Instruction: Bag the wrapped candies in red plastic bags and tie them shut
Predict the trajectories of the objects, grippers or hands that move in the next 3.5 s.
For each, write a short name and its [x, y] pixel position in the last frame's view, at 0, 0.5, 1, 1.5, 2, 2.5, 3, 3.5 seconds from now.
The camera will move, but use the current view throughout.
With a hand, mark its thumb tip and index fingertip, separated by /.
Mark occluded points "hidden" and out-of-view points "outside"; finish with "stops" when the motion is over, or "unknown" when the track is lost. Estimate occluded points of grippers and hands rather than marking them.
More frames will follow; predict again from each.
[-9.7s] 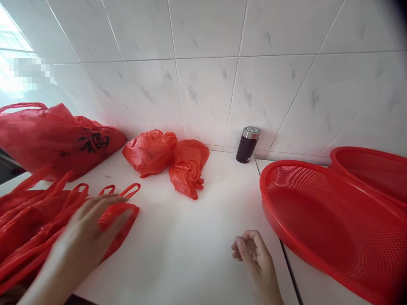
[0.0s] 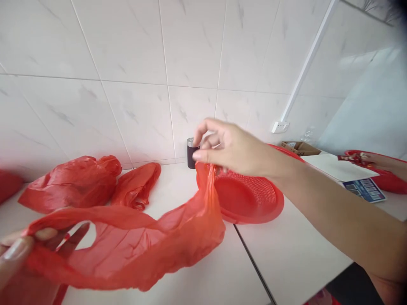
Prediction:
red plastic bag of candies: [151, 247] [163, 232] [161, 235] [164, 228] [165, 252] [161, 258] [164, 251] [166, 249]
right hand: [195, 169]/[193, 162] [154, 171]/[158, 164] [169, 188]/[174, 187] [167, 193]/[157, 194] [183, 225]/[190, 238] [176, 241]/[178, 238] [189, 235]/[185, 236] [194, 235]/[187, 237]

